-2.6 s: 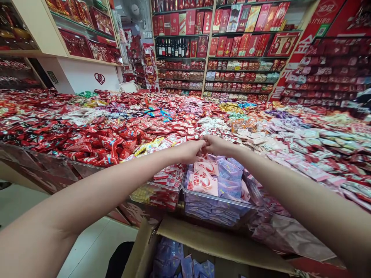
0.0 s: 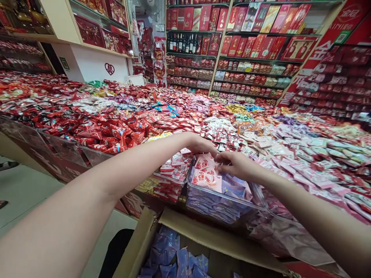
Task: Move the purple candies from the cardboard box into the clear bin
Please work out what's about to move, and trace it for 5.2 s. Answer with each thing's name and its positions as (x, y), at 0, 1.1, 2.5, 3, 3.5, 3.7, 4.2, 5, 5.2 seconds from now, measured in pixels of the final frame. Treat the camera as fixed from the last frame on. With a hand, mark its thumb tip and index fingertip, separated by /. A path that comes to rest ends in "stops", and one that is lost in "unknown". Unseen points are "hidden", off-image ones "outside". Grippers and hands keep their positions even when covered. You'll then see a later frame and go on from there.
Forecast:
bunch of pink candy packets: (205, 165) (212, 165) (211, 162) (216, 161) (214, 155) (211, 157) (209, 159) stops
right hand: (219, 168)/(215, 163) (221, 152)/(215, 150) (218, 159)/(210, 157) (222, 165)/(220, 165) (222, 149)/(222, 151) (223, 145)/(223, 147) (214, 152)/(212, 150) (213, 163)/(212, 163) (212, 160)/(214, 162)

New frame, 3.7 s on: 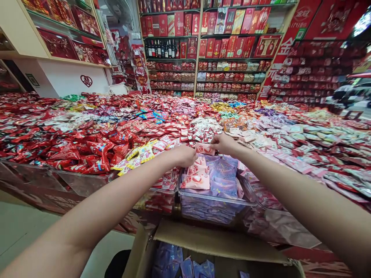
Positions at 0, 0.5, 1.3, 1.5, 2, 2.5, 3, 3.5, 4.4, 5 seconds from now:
bunch of pink candy packets: (199, 162) (198, 164) (195, 167) (197, 165) (195, 163) (197, 163) (198, 162) (198, 164) (196, 166) (180, 135)
pink candy packet: (196, 182) (196, 182) (196, 182) (196, 182) (205, 178) (213, 158) (218, 155) (222, 155) (217, 155) (198, 169)
left hand: (198, 158)/(193, 162) (191, 159)/(196, 159) (188, 168)/(193, 159) (188, 167)/(192, 165) (186, 168)/(188, 167) (199, 187)/(193, 186) (194, 169)/(193, 165) (193, 171)/(187, 166) (206, 164)/(203, 152) (189, 143)/(184, 136)
right hand: (211, 147)/(211, 148) (203, 154)/(201, 153) (203, 167)/(202, 167) (201, 165)/(203, 166) (206, 173)/(211, 174) (218, 156)/(222, 159) (223, 153)/(229, 156) (227, 151)/(232, 156) (222, 152)/(228, 155) (206, 164)/(208, 163)

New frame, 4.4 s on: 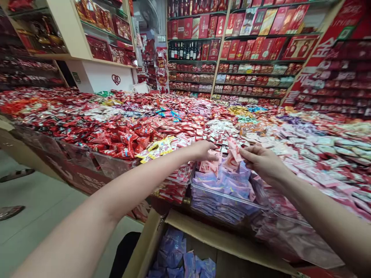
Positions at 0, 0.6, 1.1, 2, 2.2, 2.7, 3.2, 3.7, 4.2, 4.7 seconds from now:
bunch of pink candy packets: (210, 162) (198, 132) (187, 134) (187, 135) (187, 135) (187, 136) (217, 122) (207, 119) (212, 121) (212, 121)
pink candy packet: (234, 152) (213, 163) (208, 162) (210, 156) (212, 156) (208, 159) (221, 123) hidden hidden hidden
left hand: (221, 161)/(218, 150) (207, 140)/(202, 132) (197, 137)/(188, 124) (197, 138)/(185, 122) (198, 138)/(185, 122) (197, 138)/(185, 122) (214, 120)/(213, 113) (214, 123)/(209, 117) (216, 128)/(213, 115) (216, 128)/(214, 115)
right hand: (239, 150)/(244, 155) (221, 161)/(223, 161) (211, 168)/(211, 166) (209, 160)/(213, 157) (209, 158)/(214, 154) (210, 161)/(210, 156) (216, 129)/(219, 127) (222, 136)/(219, 137) (225, 157)/(226, 158) (211, 155)/(211, 154)

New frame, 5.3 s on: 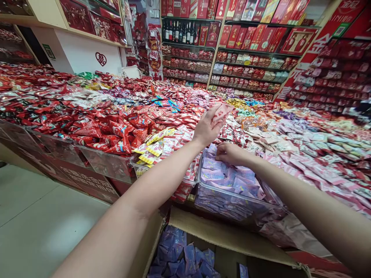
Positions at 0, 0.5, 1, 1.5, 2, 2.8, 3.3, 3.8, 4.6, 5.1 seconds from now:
right hand: (216, 158)/(218, 159) (217, 155)/(215, 154) (213, 155)/(212, 153) (214, 155)/(210, 152) (214, 168)/(218, 164) (215, 157)/(216, 157) (213, 159)/(213, 159) (216, 169)/(217, 166) (211, 163)/(212, 149) (214, 162)/(210, 151)

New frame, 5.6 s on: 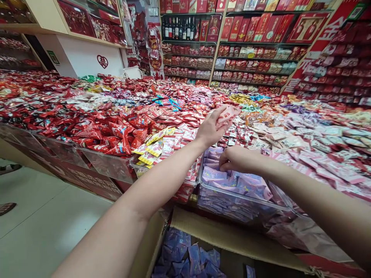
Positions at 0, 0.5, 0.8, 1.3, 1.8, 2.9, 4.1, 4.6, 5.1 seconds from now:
right hand: (224, 167)/(221, 168) (226, 171)/(223, 173) (226, 166)/(225, 167) (226, 164)/(224, 164) (222, 158)/(219, 157) (219, 172)/(218, 175) (219, 169)/(220, 169) (215, 171)/(219, 163) (214, 165)/(213, 160)

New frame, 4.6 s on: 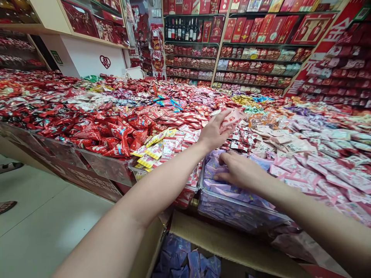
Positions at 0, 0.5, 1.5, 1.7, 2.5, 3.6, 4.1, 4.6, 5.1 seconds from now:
right hand: (218, 175)/(222, 166) (216, 169)/(216, 164) (217, 182)/(217, 179) unknown

